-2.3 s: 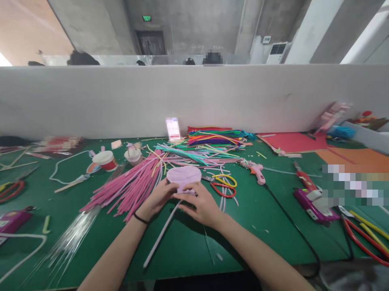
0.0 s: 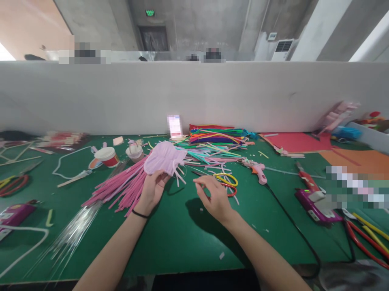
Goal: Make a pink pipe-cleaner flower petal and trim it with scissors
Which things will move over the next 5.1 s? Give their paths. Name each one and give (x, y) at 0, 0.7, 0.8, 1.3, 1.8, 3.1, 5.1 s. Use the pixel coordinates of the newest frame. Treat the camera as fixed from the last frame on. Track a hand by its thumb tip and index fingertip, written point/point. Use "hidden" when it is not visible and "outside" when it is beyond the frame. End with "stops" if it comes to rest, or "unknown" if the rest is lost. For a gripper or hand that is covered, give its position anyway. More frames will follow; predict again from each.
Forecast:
light pink pipe-cleaner petal: (164, 159) (169, 157) (170, 157) (166, 157) (185, 162) (191, 158) (178, 174)
left hand: (166, 171)/(162, 163) (163, 173)/(162, 171) (164, 173)/(164, 170) (161, 170)/(161, 167) (180, 177)/(177, 163) (197, 189)/(199, 196) (181, 197)/(191, 187)
right hand: (199, 188)/(193, 182) (173, 215)/(174, 220) (175, 213)/(176, 219) (173, 227)/(173, 221) (205, 173)/(198, 175) (210, 173)/(209, 170) (205, 186)/(197, 178)

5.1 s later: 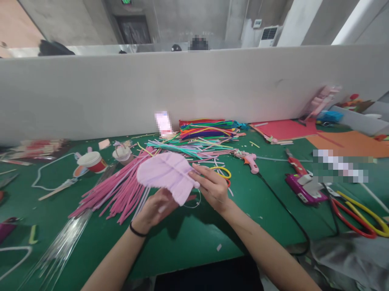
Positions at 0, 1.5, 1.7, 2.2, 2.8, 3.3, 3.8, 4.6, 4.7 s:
left hand: (173, 197)/(183, 185) (174, 180)/(172, 167) (174, 180)/(172, 167) (174, 178)/(174, 167) (175, 179)/(178, 171) (175, 179)/(177, 170) (175, 178)/(177, 170) (178, 182)/(178, 171) (180, 186)/(179, 172)
right hand: (197, 182)/(188, 175) (195, 173)/(194, 171) (196, 172)/(194, 172) (195, 173)/(192, 176) (189, 182)/(194, 188) (190, 181)/(189, 187) (188, 182)/(188, 186) (185, 187)/(183, 185) (185, 185)/(184, 186)

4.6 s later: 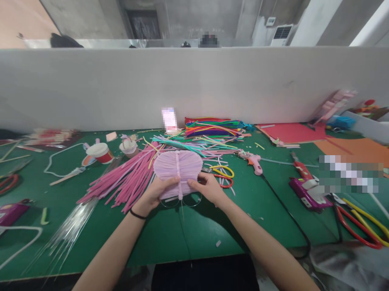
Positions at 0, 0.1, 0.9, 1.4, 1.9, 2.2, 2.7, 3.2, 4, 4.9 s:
light pink pipe-cleaner petal: (178, 171) (179, 170) (177, 168) (178, 166) (176, 167) (177, 166) (172, 166) (174, 166) (174, 158) (163, 160)
left hand: (182, 177)/(182, 166) (184, 181)/(183, 168) (183, 176)/(179, 163) (185, 179)/(181, 162) (184, 177)/(182, 165) (183, 173)/(182, 164) (179, 170)/(173, 160) (181, 172)/(177, 162) (176, 166)/(180, 161) (162, 164)/(164, 157)
right hand: (188, 182)/(186, 181) (189, 181)/(187, 182) (189, 180)/(189, 180) (189, 180)/(190, 178) (188, 181)/(188, 178) (191, 176)/(189, 178) (201, 169)/(197, 178) (197, 173)/(198, 182) (188, 189)/(183, 177) (220, 176)/(222, 173)

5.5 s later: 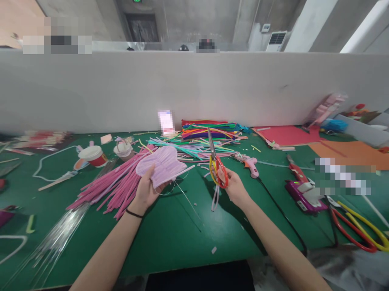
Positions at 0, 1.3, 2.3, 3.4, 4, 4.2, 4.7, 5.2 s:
light pink pipe-cleaner petal: (161, 166) (157, 166) (157, 166) (164, 169) (163, 168) (160, 167) (138, 168) (140, 167)
scissors with red and yellow handles: (216, 164) (228, 174) (213, 175) (216, 172) (216, 173) (221, 172) (199, 197) (192, 193)
left hand: (156, 167)/(162, 160) (151, 170)/(159, 161) (166, 179)/(169, 166) (176, 179)/(183, 173) (171, 174)/(177, 168) (161, 168)/(171, 163) (138, 166)/(148, 156) (136, 166)/(156, 158)
right hand: (216, 171)/(213, 172) (214, 174)/(215, 174) (209, 178)/(215, 173) (214, 176)/(218, 170) (213, 175)/(220, 177) (214, 174)/(224, 175) (194, 204)/(202, 196) (184, 199)/(194, 189)

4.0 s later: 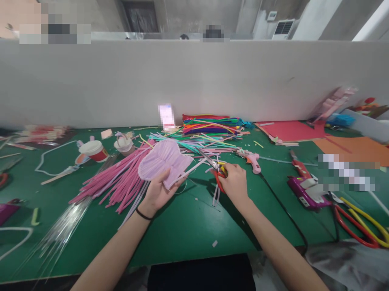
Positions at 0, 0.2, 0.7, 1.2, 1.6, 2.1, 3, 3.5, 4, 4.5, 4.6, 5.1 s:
light pink pipe-cleaner petal: (164, 163) (161, 163) (138, 163) (140, 162) (149, 161) (154, 161) (164, 153) (163, 155) (165, 153) (169, 158) (168, 158) (162, 159)
scissors with red and yellow handles: (218, 169) (222, 168) (198, 193) (190, 189) (187, 191) (194, 186) (195, 187) (194, 190) (196, 190) (197, 184) (199, 182) (214, 166)
left hand: (172, 170)/(178, 164) (162, 163)/(171, 159) (138, 161)/(149, 152) (136, 161)/(157, 153) (141, 163)/(162, 156) (158, 166)/(167, 164) (175, 174)/(170, 159) (175, 174)/(170, 162) (177, 173)/(172, 161) (177, 171)/(176, 163) (173, 170)/(171, 160) (153, 163)/(157, 157)
right hand: (215, 171)/(222, 173) (216, 170)/(226, 171) (195, 199)/(203, 192) (185, 194)/(195, 185) (184, 198)/(194, 188) (189, 189)/(199, 184) (190, 193)/(199, 187) (187, 194)/(200, 194) (192, 190)/(200, 193) (194, 184)/(204, 189) (193, 182)/(205, 189) (215, 169)/(220, 173)

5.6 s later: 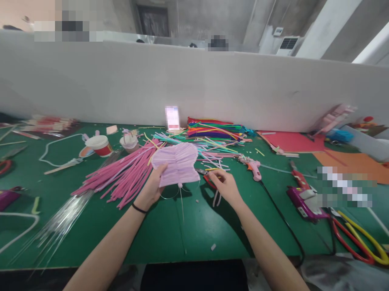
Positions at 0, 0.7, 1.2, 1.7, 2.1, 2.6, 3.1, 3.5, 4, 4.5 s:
light pink pipe-cleaner petal: (176, 164) (180, 167) (179, 166) (179, 166) (180, 167) (183, 167) (198, 157) (197, 158) (197, 156) (199, 166)
left hand: (169, 164)/(173, 161) (170, 164)/(178, 164) (170, 165)/(176, 163) (172, 166)/(177, 162) (173, 166)/(178, 162) (173, 166)/(181, 164) (183, 173)/(184, 177) (183, 175)/(181, 180) (179, 170)/(183, 176) (184, 176)/(180, 183)
right hand: (209, 174)/(206, 177) (201, 183)/(201, 188) (200, 181)/(199, 188) (201, 181)/(200, 186) (201, 181)/(202, 186) (202, 178)/(202, 186) (214, 171)/(212, 178) stops

